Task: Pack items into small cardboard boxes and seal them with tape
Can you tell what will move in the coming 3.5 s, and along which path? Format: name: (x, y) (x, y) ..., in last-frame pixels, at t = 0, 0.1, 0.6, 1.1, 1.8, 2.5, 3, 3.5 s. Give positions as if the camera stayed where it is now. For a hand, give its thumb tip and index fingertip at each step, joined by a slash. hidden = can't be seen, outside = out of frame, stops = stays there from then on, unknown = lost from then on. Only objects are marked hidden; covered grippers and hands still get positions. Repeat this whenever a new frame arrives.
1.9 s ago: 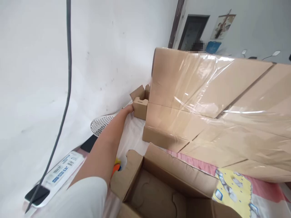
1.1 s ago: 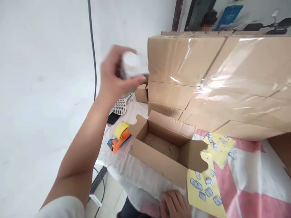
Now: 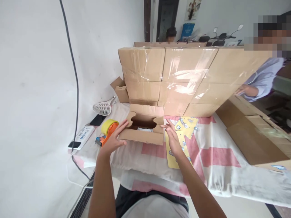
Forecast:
orange tape dispenser with yellow roll: (107, 131) (107, 131) (107, 131) (107, 131) (108, 132) (109, 133) (108, 135) (104, 150)
left hand: (129, 137)/(127, 121) (131, 142)/(129, 124) (133, 124)/(127, 117) (139, 132)/(142, 126) unknown
right hand: (168, 129)/(162, 126) (163, 125)/(161, 121) (160, 122)/(157, 122) (161, 130)/(157, 122) (160, 129)/(155, 126) (161, 127)/(162, 113) (164, 129)/(166, 118) (106, 145)/(109, 142)

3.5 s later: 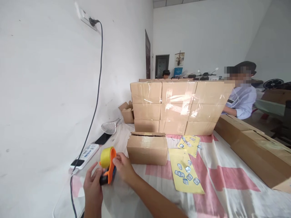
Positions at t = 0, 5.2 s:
orange tape dispenser with yellow roll: (108, 165) (103, 150)
left hand: (102, 166)/(97, 162) outside
right hand: (111, 158)/(113, 157) (104, 147)/(103, 150)

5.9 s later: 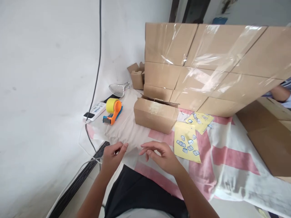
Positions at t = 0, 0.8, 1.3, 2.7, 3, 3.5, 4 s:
strip of clear tape: (133, 147) (153, 134) (161, 120) (157, 105) (156, 107) (157, 107) (154, 108)
left hand: (126, 143)/(122, 155) (143, 136)/(139, 143) (155, 126)/(149, 135) (155, 110)/(150, 120) (154, 111)/(149, 121) (152, 113)/(147, 125) (150, 116)/(147, 127)
right hand: (147, 151)/(140, 148) (160, 132)/(161, 140) (166, 112)/(169, 99) (160, 97)/(162, 101) (160, 99)/(162, 102) (162, 98)/(162, 94) (154, 99)/(158, 106)

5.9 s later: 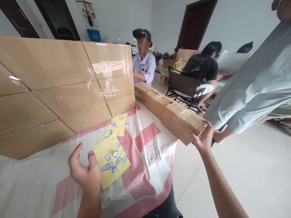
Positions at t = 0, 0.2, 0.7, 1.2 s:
small cardboard box with notched flaps: (183, 122) (169, 111) (153, 101) (146, 99)
left hand: (91, 151)/(80, 144) (89, 150)/(84, 144) (110, 150)/(107, 145) (111, 151)/(114, 154)
right hand: (191, 130)/(205, 120) (172, 117)/(184, 108) (153, 108)/(166, 99) (143, 121)/(147, 112)

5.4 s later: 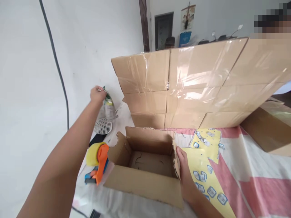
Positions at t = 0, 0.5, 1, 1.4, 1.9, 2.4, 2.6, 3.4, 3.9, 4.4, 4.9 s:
orange tape dispenser with yellow roll: (97, 162) (97, 162) (97, 162) (97, 162) (97, 162) (97, 162) (97, 162) (97, 162) (97, 162) (98, 158) (89, 199)
small cardboard box with torn flaps: (145, 167) (146, 161) (153, 167) (145, 170) (144, 175) (141, 174) (142, 176) (142, 173) (143, 181) stops
green and clear snack bag: (109, 106) (127, 121) (158, 148) (151, 166) (140, 167) (140, 167) hidden hidden hidden hidden hidden
right hand: (166, 174)/(177, 148) (165, 176)/(177, 149) (168, 179)/(182, 147) (172, 180)/(178, 152) (174, 181)/(165, 161) (166, 153)/(164, 135) (169, 155)/(164, 143) (169, 158)/(160, 154) (181, 177)/(172, 159) (186, 180)/(182, 160) outside/(82, 204)

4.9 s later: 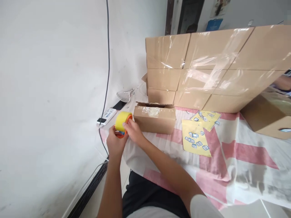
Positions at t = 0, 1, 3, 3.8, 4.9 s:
orange tape dispenser with yellow roll: (122, 124) hidden (124, 115) stops
strip of clear tape: hidden hidden (118, 149) (156, 145) (169, 156)
left hand: (127, 132)/(116, 126) (123, 138)/(122, 136) (118, 154)/(120, 156) (153, 151)/(159, 141) (157, 154)/(170, 157)

